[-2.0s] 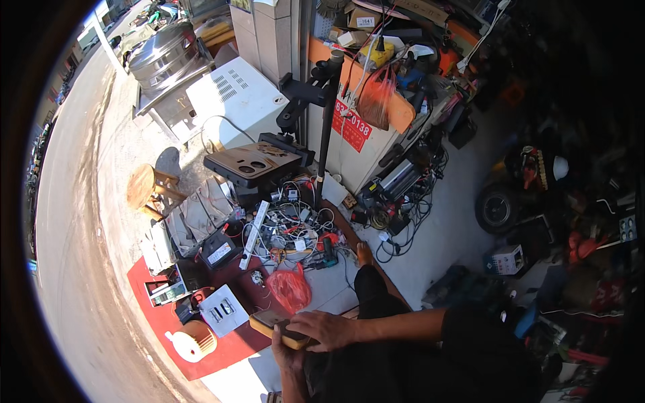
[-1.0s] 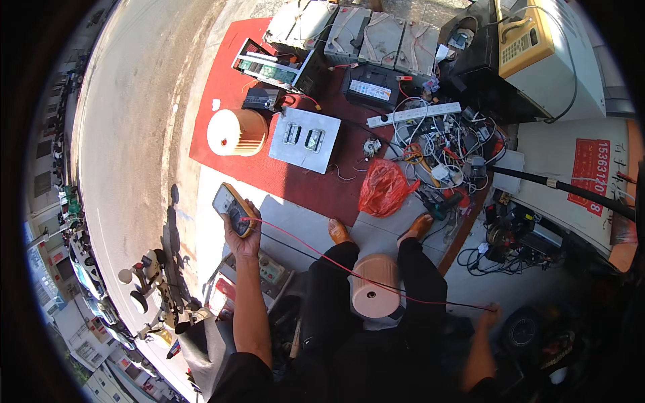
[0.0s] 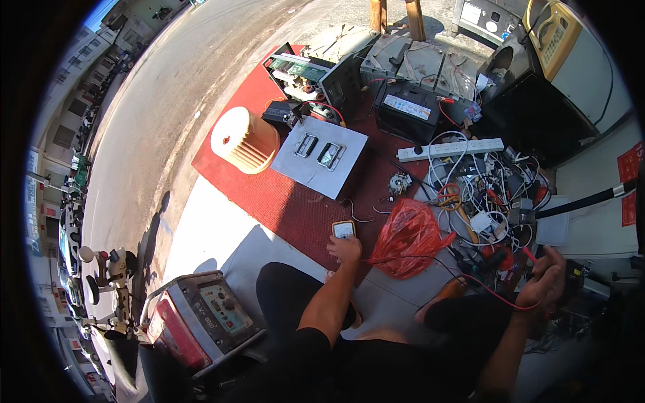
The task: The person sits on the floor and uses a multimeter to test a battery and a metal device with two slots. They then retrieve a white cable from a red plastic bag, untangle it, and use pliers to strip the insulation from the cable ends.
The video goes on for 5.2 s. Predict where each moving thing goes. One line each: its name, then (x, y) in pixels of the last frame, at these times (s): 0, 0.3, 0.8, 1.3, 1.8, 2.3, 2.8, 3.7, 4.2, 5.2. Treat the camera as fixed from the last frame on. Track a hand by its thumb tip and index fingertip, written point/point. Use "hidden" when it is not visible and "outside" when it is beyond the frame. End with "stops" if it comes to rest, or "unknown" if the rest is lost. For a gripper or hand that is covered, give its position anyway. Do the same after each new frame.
red and black test probes with leads: (534, 259) (502, 300) (491, 311) (467, 298) (456, 212) (434, 182) (449, 196) (444, 197) (443, 199) (440, 209)
left hand: (347, 233)/(333, 240) (436, 312)/(449, 313) outside (371, 362)/(378, 335) (369, 294)/(368, 272) (389, 252)/(385, 233) (386, 251)/(383, 234) (388, 254)/(386, 236) (388, 257)/(383, 238) (350, 216)/(351, 208)
right hand: (557, 266)/(546, 247) (491, 289)/(497, 285) (497, 292)/(497, 283) (465, 285)/(469, 270) (458, 210)/(454, 202) (435, 179)/(432, 178) (454, 187)/(447, 186) (447, 195)/(443, 192) (444, 196)/(440, 192) (443, 204)/(438, 204)

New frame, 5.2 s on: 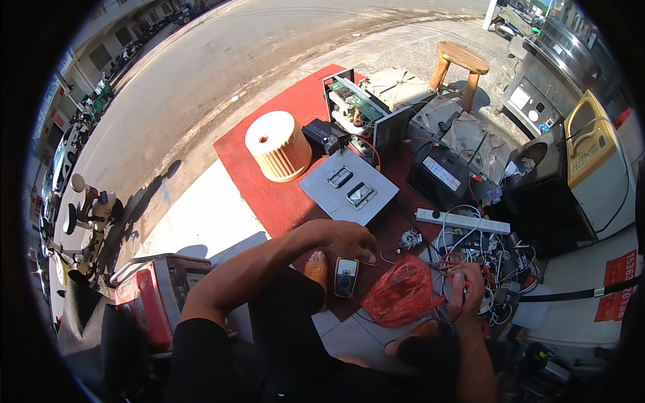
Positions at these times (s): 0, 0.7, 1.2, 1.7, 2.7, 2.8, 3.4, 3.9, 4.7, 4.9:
red and black test probes with leads: (459, 279) (365, 188) (370, 183) stops
black plug with red and black cable: (360, 138) (360, 138) (351, 146) (387, 145) (389, 180) stops
left hand: (372, 261)/(371, 252) (350, 148)/(342, 144) (349, 153)/(350, 146) (351, 156)/(349, 149) (344, 165)/(344, 161) (344, 166)/(344, 161) (344, 166)/(344, 162) (345, 165)/(344, 161) (344, 161)/(335, 147) (345, 160)/(337, 147)
right hand: (459, 275)/(454, 274) (371, 200)/(365, 188) (346, 151)/(352, 146) (379, 144)/(384, 140) (383, 175)/(390, 174) stops

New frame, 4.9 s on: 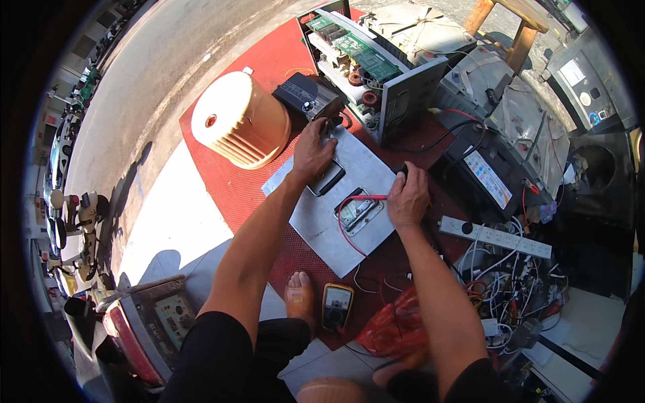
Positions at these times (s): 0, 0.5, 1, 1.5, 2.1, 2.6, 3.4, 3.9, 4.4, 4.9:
red and black test probes with leads: (372, 197) (372, 197) (357, 205) (401, 283) (379, 265) (390, 268) (339, 306) (337, 303) (382, 156) (357, 129)
left hand: (336, 140)/(324, 118) (342, 133)/(334, 115) (344, 131)/(337, 114) (342, 128)/(338, 114) (342, 127)/(340, 114) (341, 126)/(339, 113) (342, 126)/(341, 115) (344, 127)/(339, 117) (343, 125)/(336, 114) (340, 125)/(335, 113)
right hand: (401, 175)/(407, 163) (403, 174)/(408, 162) (384, 201)/(373, 186) (419, 286)/(421, 281) (386, 255)/(386, 242) (401, 257)/(408, 248) (338, 321)/(336, 316) (338, 321)/(335, 315) (409, 139)/(397, 135) (362, 117)/(361, 118)

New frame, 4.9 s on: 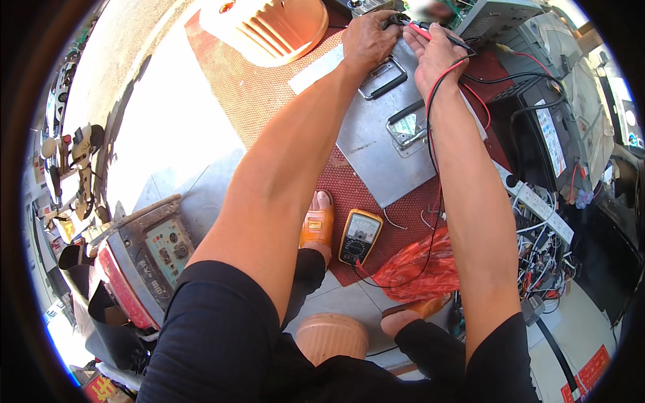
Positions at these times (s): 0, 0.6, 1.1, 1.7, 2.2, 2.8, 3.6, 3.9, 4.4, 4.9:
red and black test probes with leads: (433, 33) (428, 32) (430, 32) (430, 29) (429, 25) (428, 23) (459, 37) (493, 182) (429, 193) (429, 193)
black plug with red and black cable: (478, 100) (478, 100) (478, 100) (478, 100) (478, 100) (478, 100) (478, 100) (478, 100) (465, 81) (480, 73)
right hand: (433, 24)/(429, 26) (431, 23)/(423, 23) (433, 22)/(426, 23) (432, 17)/(424, 18) (421, 15)/(418, 16) (424, 15)/(417, 20) (455, 25)/(448, 28) (491, 181)/(493, 168) (463, 91)/(464, 85) (468, 79)/(464, 71)

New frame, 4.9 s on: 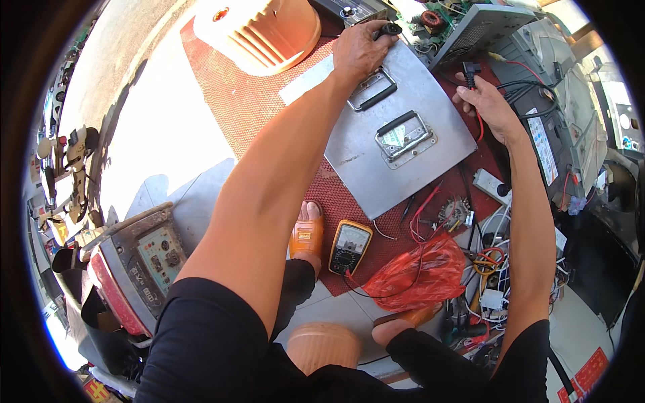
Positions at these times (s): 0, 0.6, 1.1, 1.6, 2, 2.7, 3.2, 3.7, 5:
black plug with red and black cable: (472, 83) (422, 21) (405, 38) (406, 42) (397, 33) (380, 27) (424, 57) (447, 56) (447, 56)
left hand: (397, 37)/(388, 24) (397, 38)/(388, 26) (390, 38)/(390, 26) (389, 40)/(393, 28) (384, 41)/(388, 28) (370, 37)/(374, 31) (370, 33)/(370, 28) (361, 36)/(356, 33) (200, 344)/(223, 318)
right hand: (459, 89)/(455, 80) (421, 25)/(419, 24) (410, 41)/(410, 37) (411, 42)/(408, 50) (402, 26)/(400, 28) (365, 10)/(378, 23) (363, 3)/(381, 23) (398, 338)/(402, 326) (441, 372)/(450, 362)

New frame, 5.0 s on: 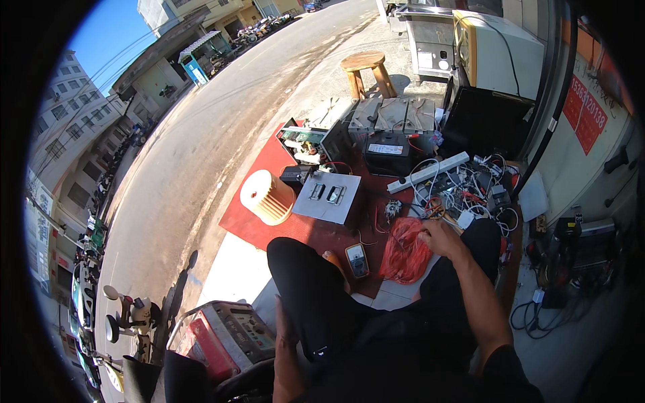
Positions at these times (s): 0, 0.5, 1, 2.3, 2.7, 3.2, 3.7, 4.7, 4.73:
yellow analog multimeter: (357, 261) (357, 261) (357, 261) (357, 261) (357, 261) (357, 261) (359, 267) (343, 194) (343, 194)
red and black test probes with leads: (376, 216) (376, 216) (376, 216) (376, 216) (376, 216) (376, 216) (373, 220) (451, 112) (446, 116)
left hand: (281, 297)/(295, 290) (302, 259)/(291, 245) (307, 258)/(297, 245) (280, 270)/(291, 267) (261, 255)/(270, 254) (263, 247)/(261, 242) (371, 268)/(343, 268) (353, 202)/(329, 190) (354, 203)/(329, 191)
right hand: (420, 235)/(423, 231) (414, 240)/(416, 235) (413, 256)/(417, 247) (316, 253)/(318, 255) (309, 243)/(310, 243) (388, 251)/(387, 249) (375, 230)/(372, 229) (456, 107)/(460, 106) (454, 108)/(457, 108)

